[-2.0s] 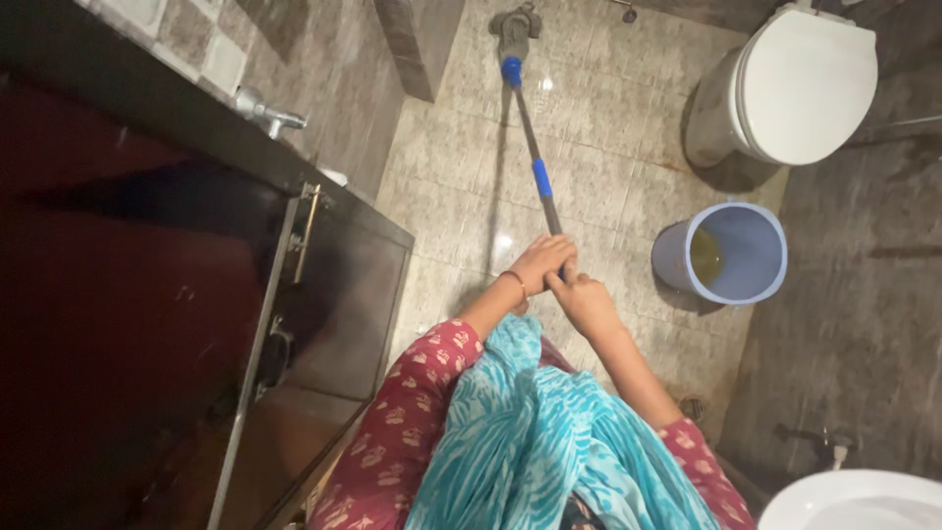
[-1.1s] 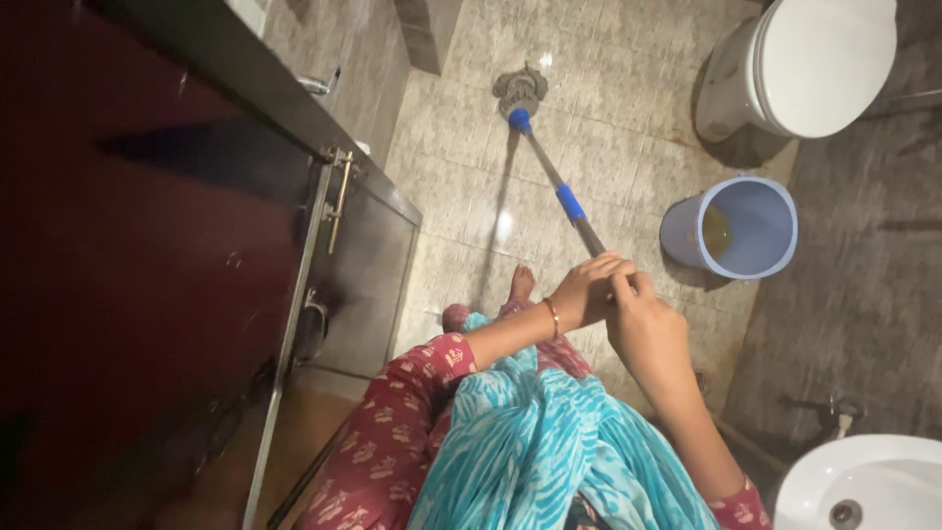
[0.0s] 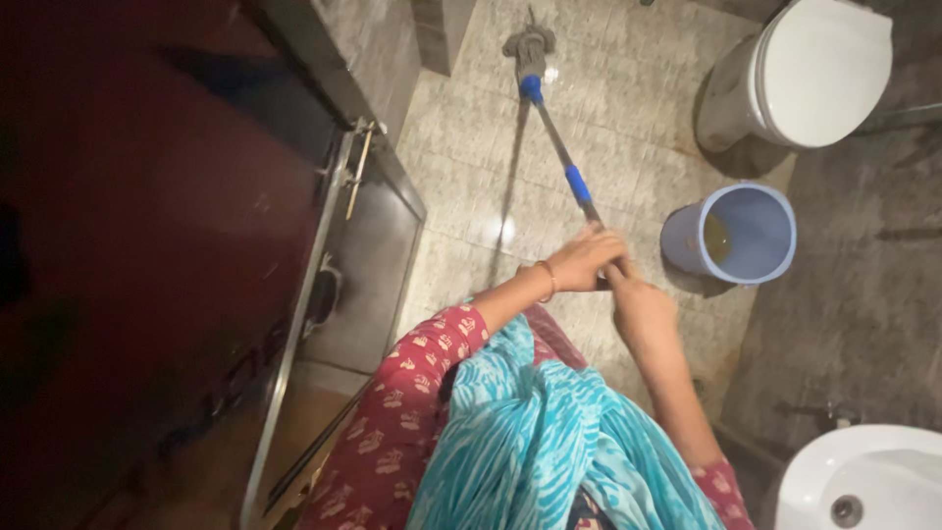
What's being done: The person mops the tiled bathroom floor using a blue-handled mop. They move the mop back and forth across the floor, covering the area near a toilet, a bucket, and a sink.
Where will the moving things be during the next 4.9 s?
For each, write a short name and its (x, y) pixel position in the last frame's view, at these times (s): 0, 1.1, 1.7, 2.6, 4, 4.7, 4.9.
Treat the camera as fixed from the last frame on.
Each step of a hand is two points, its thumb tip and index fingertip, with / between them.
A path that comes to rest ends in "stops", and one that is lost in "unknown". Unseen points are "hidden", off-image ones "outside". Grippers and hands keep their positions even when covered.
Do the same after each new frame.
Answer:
blue-handled string mop: (577, 184) (560, 92) (580, 151) (586, 151) (608, 205) (590, 107) (585, 110)
left hand: (613, 285)/(624, 259) (579, 189)/(593, 162) (608, 242)/(618, 226) (619, 241)/(636, 219) (649, 306)/(664, 287) (603, 193)/(610, 185) (597, 196)/(604, 187)
right hand: (623, 290)/(610, 270) (582, 182)/(580, 170) (613, 248)/(608, 234) (623, 232)/(627, 221) (655, 299)/(644, 287) (597, 200)/(597, 188) (593, 204)/(593, 190)

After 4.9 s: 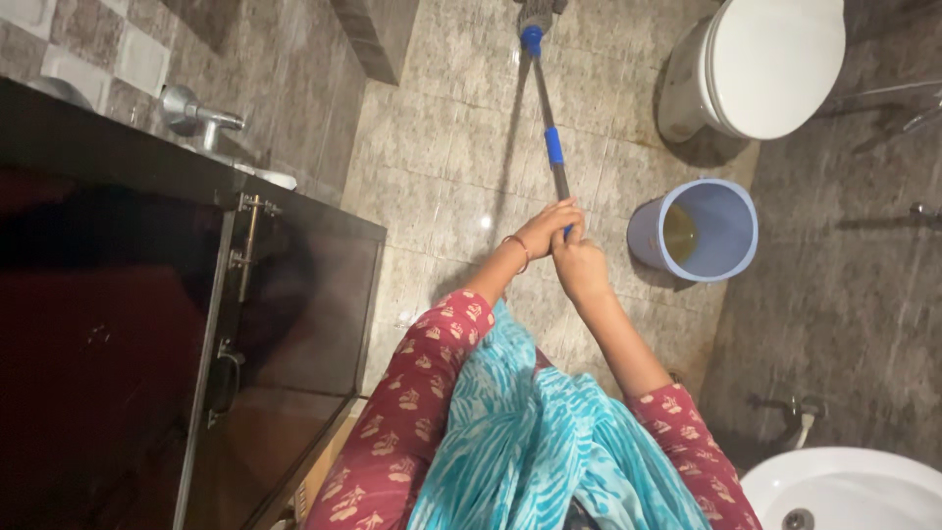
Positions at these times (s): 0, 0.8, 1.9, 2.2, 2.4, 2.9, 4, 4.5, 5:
blue-handled string mop: (553, 146) (581, 270) (556, 155) (573, 223) (584, 271) (564, 199) (564, 228) (567, 269) (552, 145)
left hand: (572, 233)/(579, 224) (642, 367)/(648, 349) (578, 246)/(584, 238) (611, 315)/(623, 305) (642, 376)/(653, 354) (602, 287)/(608, 277) (594, 324)/(606, 311) (616, 372)/(621, 356) (565, 233)/(572, 225)
right hand: (567, 248)/(566, 233) (641, 380)/(630, 361) (573, 261)/(572, 249) (617, 333)/(607, 321) (655, 396)/(637, 372) (602, 306)/(592, 289) (597, 335)/(590, 325) (617, 390)/(601, 365) (560, 249)/(560, 237)

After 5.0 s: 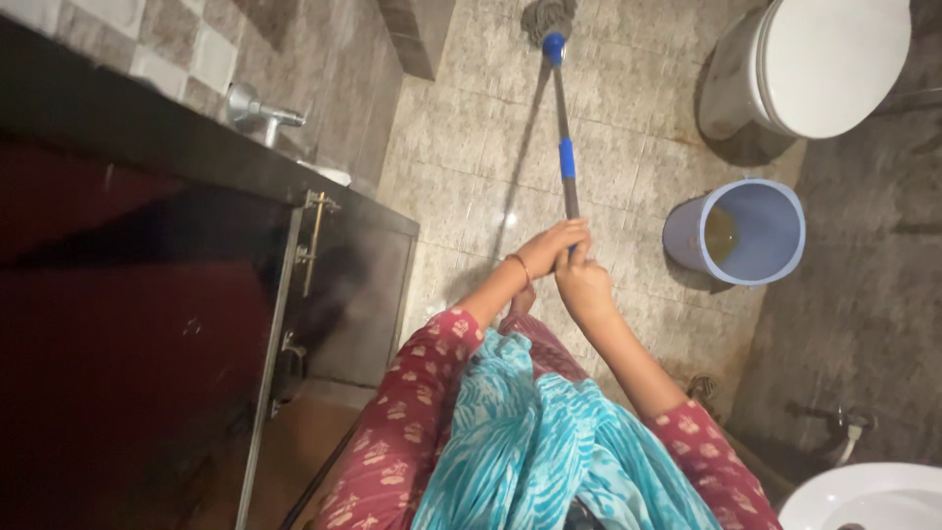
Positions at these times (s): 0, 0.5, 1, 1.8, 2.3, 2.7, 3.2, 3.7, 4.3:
blue-handled string mop: (567, 159) (563, 175) (588, 301) (564, 162) (562, 191) (579, 293) (575, 272) (559, 155) (561, 284)
left hand: (579, 252)/(585, 243) (583, 268)/(591, 261) (642, 414)/(649, 395) (584, 250)/(593, 243) (581, 288)/(592, 275) (635, 395)/(643, 377) (631, 368)/(644, 345) (576, 243)/(585, 228) (608, 382)/(614, 371)
right hand: (572, 268)/(572, 256) (582, 287)/(579, 273) (648, 428)/(633, 410) (580, 268)/(578, 255) (587, 304)/(581, 289) (644, 419)/(628, 400) (628, 379)/(622, 371) (573, 259)/(573, 246) (611, 400)/(601, 388)

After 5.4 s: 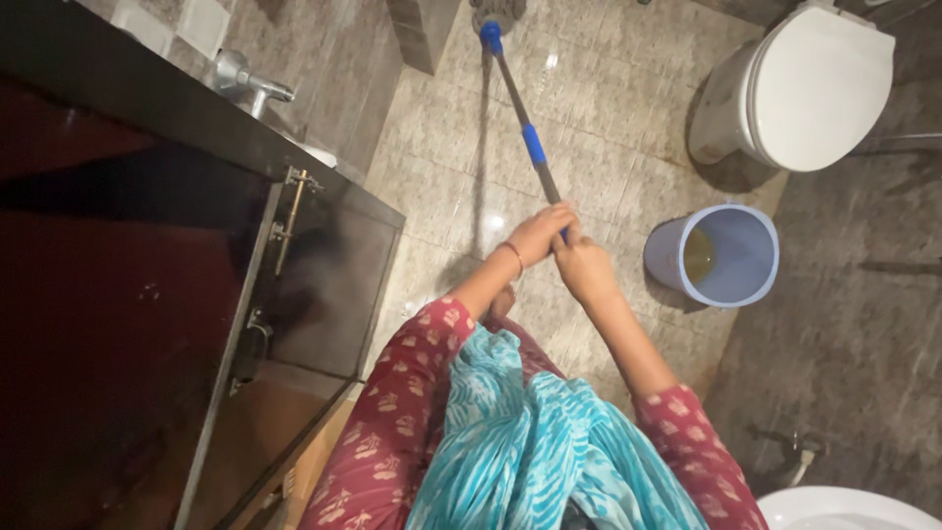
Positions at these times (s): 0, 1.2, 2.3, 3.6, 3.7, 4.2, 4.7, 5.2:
blue-handled string mop: (533, 144) (545, 317) (554, 265) (564, 167) (566, 181) (584, 305) (579, 294) (582, 183)
left hand: (563, 232)/(574, 223) (601, 420)/(611, 400) (580, 362)/(594, 346) (570, 266)/(592, 245) (574, 277)/(595, 256) (619, 420)/(644, 411) (607, 394)/(627, 377) (580, 270)/(594, 253)
right hand: (565, 250)/(564, 242) (599, 430)/(592, 423) (586, 379)/(576, 372) (576, 272)/(576, 271) (577, 285)/(579, 285) (620, 432)/(616, 425) (595, 399)/(601, 398) (576, 279)/(578, 276)

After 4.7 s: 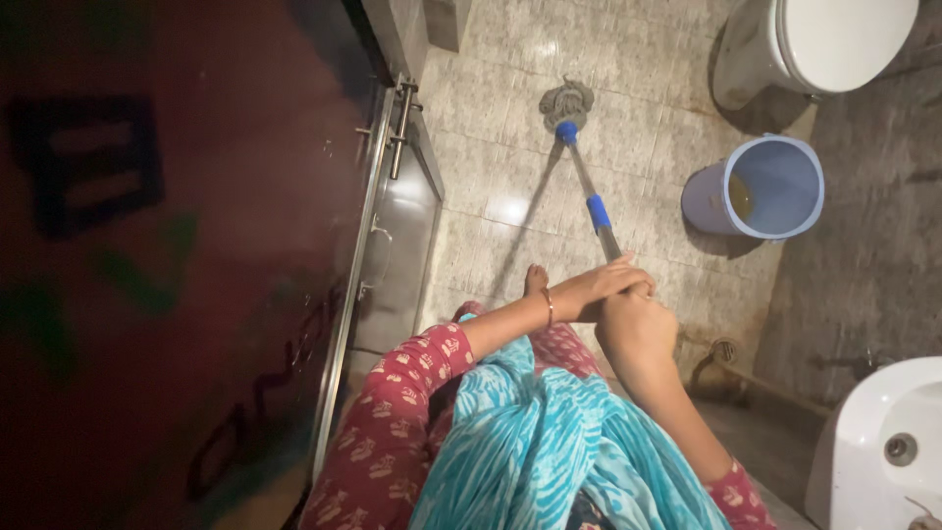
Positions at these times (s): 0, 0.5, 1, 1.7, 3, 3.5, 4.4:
blue-handled string mop: (598, 212) (595, 122) (599, 133) (610, 232) (600, 184) (620, 232) (595, 148)
left hand: (630, 308)/(649, 288) (597, 209)/(610, 191) (606, 224)/(619, 212) (649, 325)/(670, 302) (613, 278)/(636, 260) (659, 335)/(686, 309) (600, 237)/(614, 225)
right hand: (619, 312)/(624, 312) (593, 218)/(596, 216) (603, 240)/(602, 246) (661, 323)/(651, 309) (616, 280)/(619, 283) (665, 329)/(661, 328) (598, 243)/(602, 236)

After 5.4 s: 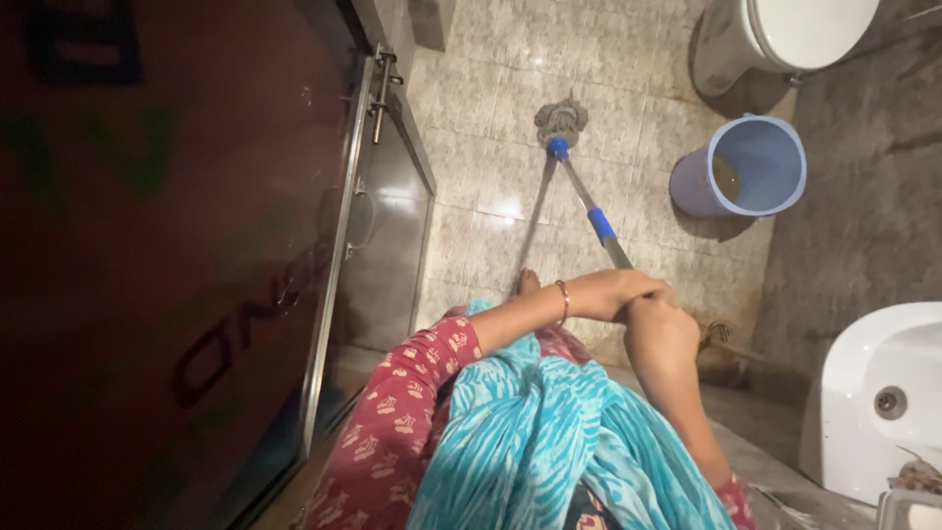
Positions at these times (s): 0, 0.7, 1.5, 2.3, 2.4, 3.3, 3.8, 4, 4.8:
blue-handled string mop: (601, 224) (583, 163) (606, 236) (600, 165) (600, 155) (626, 234) (618, 201) (617, 178) (622, 214)
left hand: (646, 322)/(663, 306) (593, 258)/(605, 243) (644, 340)/(664, 317) (591, 248)/(612, 231) (587, 246)/(611, 227) (653, 335)/(684, 311) (632, 287)/(655, 271) (620, 265)/(637, 252) (644, 309)/(665, 292)
right hand: (646, 318)/(642, 320) (594, 260)/(598, 253) (655, 339)/(645, 325) (596, 249)/(599, 252) (595, 243)/(600, 243) (660, 333)/(653, 326) (627, 290)/(625, 294) (613, 269)/(613, 273) (642, 310)/(639, 312)

